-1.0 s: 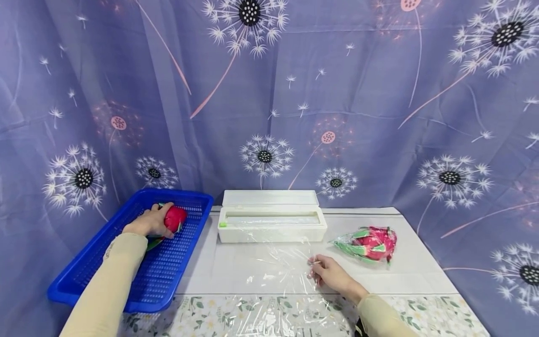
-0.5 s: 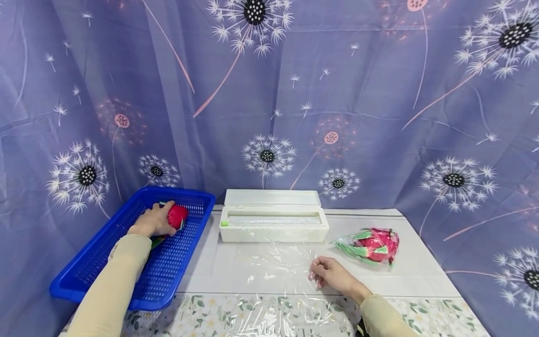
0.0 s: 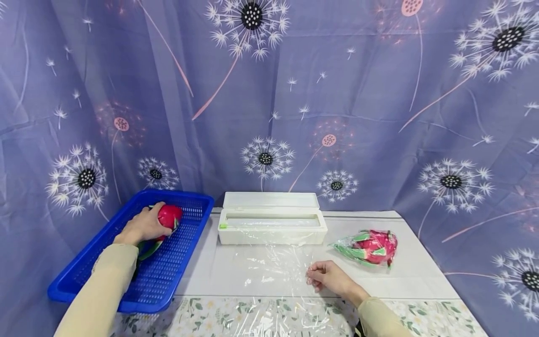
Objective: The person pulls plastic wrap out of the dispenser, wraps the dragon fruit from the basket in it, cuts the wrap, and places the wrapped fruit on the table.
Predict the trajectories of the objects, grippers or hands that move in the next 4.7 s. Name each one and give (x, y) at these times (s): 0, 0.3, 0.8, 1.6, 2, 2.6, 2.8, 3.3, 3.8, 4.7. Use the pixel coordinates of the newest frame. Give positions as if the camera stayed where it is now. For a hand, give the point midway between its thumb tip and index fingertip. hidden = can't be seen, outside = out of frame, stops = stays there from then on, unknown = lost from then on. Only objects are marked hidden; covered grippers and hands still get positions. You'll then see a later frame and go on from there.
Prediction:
red dragon fruit with green leaves: (163, 221) (164, 205) (186, 195) (267, 238) (284, 258) (283, 265) (284, 266) (280, 270) (279, 273) (279, 280)
left hand: (172, 216) (173, 201) (196, 193) (275, 241) (292, 261) (292, 268) (292, 269) (291, 273) (292, 278) (293, 283)

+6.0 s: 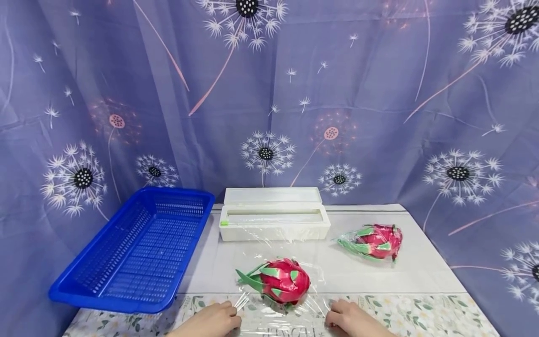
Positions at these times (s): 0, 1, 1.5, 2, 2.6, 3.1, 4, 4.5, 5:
left hand: (238, 334) (235, 332) (233, 322) (231, 327) (233, 326) (236, 318) (229, 320) (228, 327) (248, 322)
right hand: (329, 331) (333, 333) (332, 330) (335, 327) (339, 328) (336, 325) (348, 314) (350, 310) (349, 303)

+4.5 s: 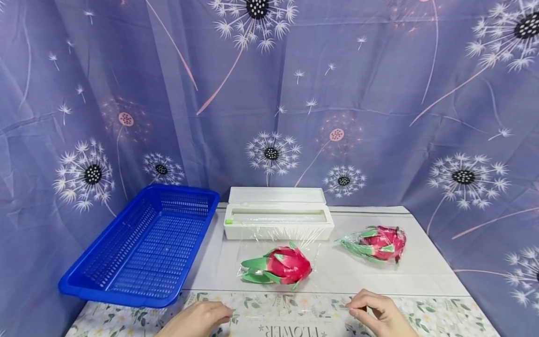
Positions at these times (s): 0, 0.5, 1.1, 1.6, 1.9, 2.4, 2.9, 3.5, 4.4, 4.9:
clear plastic wrap sheet: (283, 278) (284, 278) (286, 278) (285, 277) (284, 271) (280, 256) (282, 258) stops
left hand: (232, 324) (252, 319) (244, 331) (237, 326) (235, 302) (239, 262) (247, 266) (247, 277) (251, 268) (251, 268)
right hand: (354, 310) (353, 303) (356, 305) (354, 301) (350, 290) (331, 256) (330, 248) (333, 252) (328, 266) (333, 271)

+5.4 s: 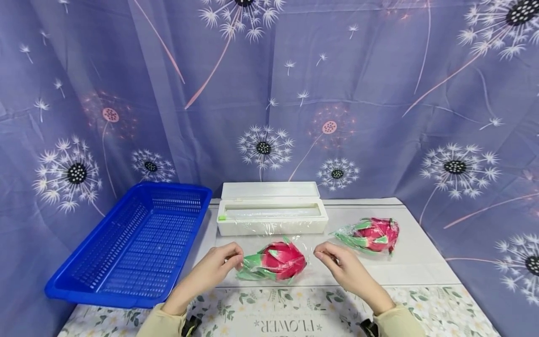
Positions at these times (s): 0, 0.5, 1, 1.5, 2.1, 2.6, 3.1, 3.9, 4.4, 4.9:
left hand: (245, 260) (254, 254) (255, 262) (258, 266) (253, 255) (255, 244) (258, 247) (251, 247) (256, 241) (257, 239)
right hand: (318, 256) (307, 242) (310, 239) (305, 247) (313, 243) (306, 239) (297, 239) (306, 242) (311, 245) (299, 237)

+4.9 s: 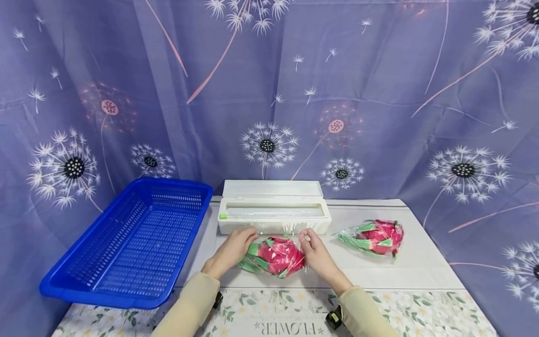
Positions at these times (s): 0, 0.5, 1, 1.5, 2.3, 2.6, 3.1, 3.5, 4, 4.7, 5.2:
red dragon fruit with green leaves: (275, 256) (274, 255) (274, 253) (275, 261) (273, 258) (273, 256) (274, 247) (275, 243) stops
clear plastic wrap sheet: (277, 249) (275, 249) (276, 247) (275, 254) (275, 252) (275, 251) (275, 243) (275, 241) stops
left hand: (259, 239) (260, 241) (262, 240) (249, 241) (253, 262) (251, 257) (253, 249) (254, 247) stops
right hand: (303, 238) (295, 240) (296, 242) (310, 243) (290, 263) (288, 257) (286, 248) (285, 243) (285, 238) stops

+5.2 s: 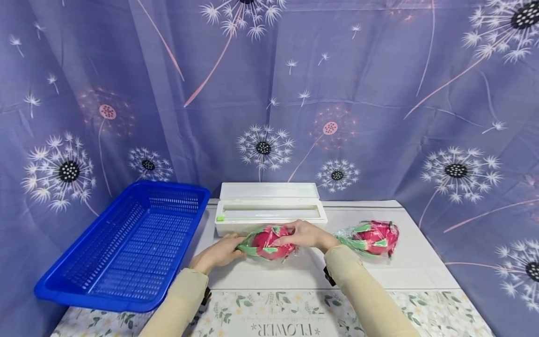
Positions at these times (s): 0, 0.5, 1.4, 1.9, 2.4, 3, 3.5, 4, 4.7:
left hand: (250, 246) (249, 247) (253, 249) (240, 249) (234, 248) (236, 242) (252, 243) (250, 241) (273, 241)
right hand: (278, 237) (278, 235) (280, 233) (279, 234) (278, 234) (278, 236) (277, 238) (275, 239) (304, 243)

